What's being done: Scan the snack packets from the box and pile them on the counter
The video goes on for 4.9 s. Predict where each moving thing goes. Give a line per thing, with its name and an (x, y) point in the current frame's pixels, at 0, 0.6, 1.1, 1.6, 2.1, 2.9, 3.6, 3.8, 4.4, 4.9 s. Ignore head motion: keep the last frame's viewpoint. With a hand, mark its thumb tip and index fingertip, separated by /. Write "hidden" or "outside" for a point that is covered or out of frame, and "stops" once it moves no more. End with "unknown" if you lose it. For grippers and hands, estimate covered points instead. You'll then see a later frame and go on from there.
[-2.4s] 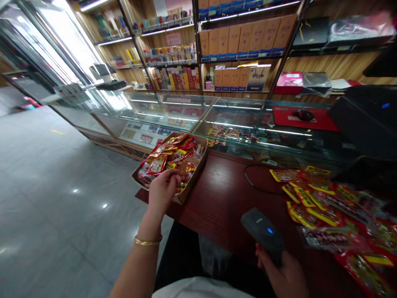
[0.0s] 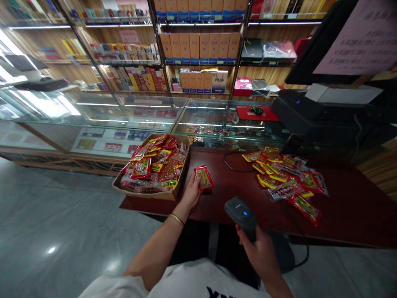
handheld barcode scanner: (241, 215) (239, 223) (243, 221) (263, 225) (244, 220) (245, 222) (244, 222) (236, 226) (237, 229) (251, 227)
red snack packet: (203, 177) (204, 179) (206, 178) (263, 165) (265, 169) stops
yellow-edged snack packet: hidden hidden hidden hidden hidden (167, 167) (207, 187) (210, 191) (210, 191) (222, 184)
left hand: (203, 176)/(201, 173) (204, 176)/(200, 168) (203, 177)/(201, 171) (256, 165)/(258, 164) (168, 178)/(171, 177) (166, 170)/(166, 167) (205, 183)/(203, 185) (208, 185)/(209, 185) (207, 185)/(208, 185) (221, 180)/(218, 179)
right hand: (239, 227)/(238, 224) (236, 235)/(235, 232) (238, 234)/(238, 233) (257, 235)/(255, 236) (239, 233)/(239, 234) (240, 236)/(240, 236) (239, 236)/(239, 232) (236, 240)/(234, 231) (236, 242)/(233, 233) (248, 241)/(245, 232)

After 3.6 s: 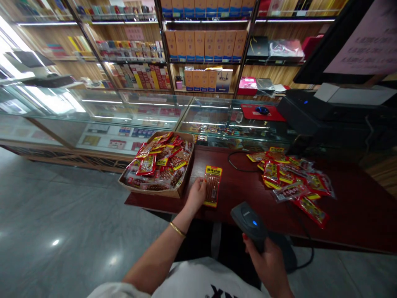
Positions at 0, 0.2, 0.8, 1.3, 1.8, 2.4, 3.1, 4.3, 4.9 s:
handheld barcode scanner: (249, 223) (240, 226) (241, 229) (256, 228) (261, 232) (246, 227) (248, 228) (251, 225) (270, 233)
yellow-edged snack packet: (212, 186) (215, 190) (214, 190) (226, 184) (270, 195) stops
small clear snack packet: hidden hidden hidden hidden hidden (172, 175) (209, 183) (216, 182) (277, 190)
left hand: (209, 182)/(207, 184) (213, 184)/(213, 184) (212, 184)/(212, 184) (225, 179)/(222, 179) (226, 182)/(230, 176) (178, 183)/(174, 176) (212, 179)/(214, 180) (215, 181)/(217, 176) (244, 181)/(246, 174)
right hand: (244, 236)/(243, 233) (240, 240)/(238, 231) (241, 242)/(238, 233) (253, 241)/(250, 233) (255, 246)/(254, 240) (243, 242)/(242, 234) (246, 244)/(247, 246) (248, 235)/(245, 228) (261, 242)/(260, 248)

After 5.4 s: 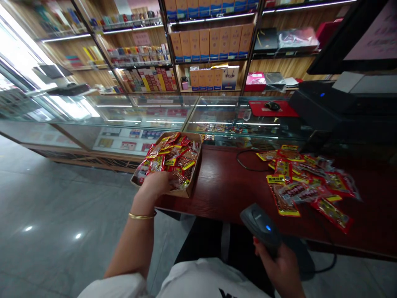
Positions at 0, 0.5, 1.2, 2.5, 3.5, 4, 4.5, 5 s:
handheld barcode scanner: (261, 226) (268, 226) (265, 227) (265, 226) (261, 229) (266, 231) (287, 238) (262, 224)
small clear snack packet: (177, 175) (176, 161) (217, 182) (230, 186) (231, 189) (232, 188) (281, 171) (281, 171)
right hand: (256, 240)/(254, 240) (261, 240)/(260, 243) (261, 240)/(258, 238) (260, 239)/(258, 235) (260, 242)/(258, 239) (265, 241)/(263, 239) (281, 249)/(280, 248) (258, 240)/(260, 244)

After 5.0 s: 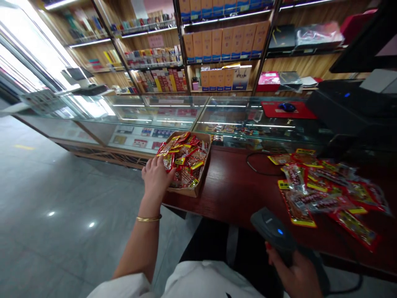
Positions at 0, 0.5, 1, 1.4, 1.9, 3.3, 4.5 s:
handheld barcode scanner: (273, 231) (277, 236) (285, 237) (282, 236) (281, 235) (274, 233) (279, 232)
red snack packet: (166, 162) (163, 164) (231, 185) (226, 184) (232, 188) (231, 186) (316, 180)
left hand: (173, 168)/(166, 156) (167, 172)/(171, 162) (227, 189)/(233, 181) (225, 195)/(225, 179) (230, 184)/(231, 181) (235, 190)/(231, 183) (183, 166)/(180, 156)
right hand: (268, 247)/(269, 252) (272, 251)/(273, 256) (279, 252)/(279, 259) (278, 251)/(276, 256) (275, 250)/(274, 253) (272, 247)/(270, 245) (274, 249)/(274, 254)

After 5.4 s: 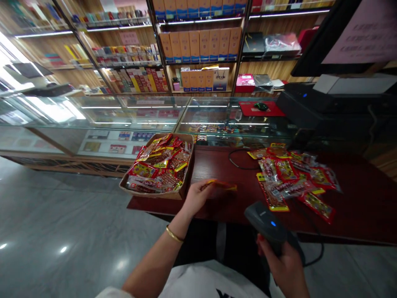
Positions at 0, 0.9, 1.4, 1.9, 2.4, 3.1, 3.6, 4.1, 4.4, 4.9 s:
handheld barcode scanner: (266, 223) (257, 227) (259, 227) (275, 233) (256, 224) (258, 225) (262, 226) (253, 230) (256, 230) (264, 227)
yellow-edged snack packet: (218, 185) (225, 182) (224, 182) (267, 155) (259, 154) stops
yellow-edged snack packet: hidden hidden hidden hidden (167, 173) (176, 170) (222, 183) (225, 188) (225, 188) (225, 183)
left hand: (214, 183)/(216, 181) (214, 187)/(216, 182) (215, 187)/(216, 181) (266, 164)/(265, 156) (163, 175)/(165, 169) (170, 173)/(170, 172) (224, 191)/(224, 175) (223, 188)/(224, 183) (225, 188)/(226, 186) (227, 182)/(227, 180)
right hand: (260, 236)/(259, 242) (254, 239)/(253, 239) (256, 239)/(255, 236) (270, 244)/(268, 245) (254, 239)/(252, 241) (254, 239)/(255, 243) (258, 240)/(258, 245) (253, 242)/(251, 240) (255, 244)/(253, 240) (262, 239)/(259, 235)

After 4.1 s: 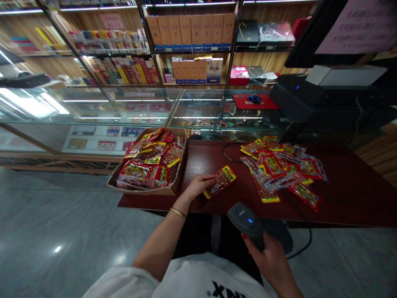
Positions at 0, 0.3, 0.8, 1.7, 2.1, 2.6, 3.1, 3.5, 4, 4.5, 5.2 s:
handheld barcode scanner: (246, 222) (248, 222) (257, 218) (247, 217) (250, 218) (248, 217) (247, 218) (247, 218) (245, 218) (260, 219) (249, 217)
yellow-edged snack packet: (220, 182) (219, 182) (219, 177) (252, 148) stops
red snack packet: hidden hidden hidden (149, 169) (146, 168) (199, 176) (204, 176) (202, 174) (201, 173) (243, 164) hidden
left hand: (217, 182)/(218, 178) (219, 183)/(220, 180) (221, 176)/(221, 175) (160, 168)/(161, 162) (153, 171)/(155, 170) (192, 168)/(196, 176) (202, 188)/(205, 172) (203, 185)/(204, 174) (203, 185)/(202, 169) (248, 173)/(231, 151) (169, 165)/(170, 157)
right hand: (245, 234)/(244, 232) (248, 236)/(246, 231) (254, 231)/(251, 226) (245, 232)/(245, 231) (246, 234)/(247, 232) (244, 232)/(245, 234) (245, 232)/(245, 233) (243, 232)/(244, 235) (243, 231)/(244, 236) (257, 231)/(255, 231) (246, 231)/(247, 233)

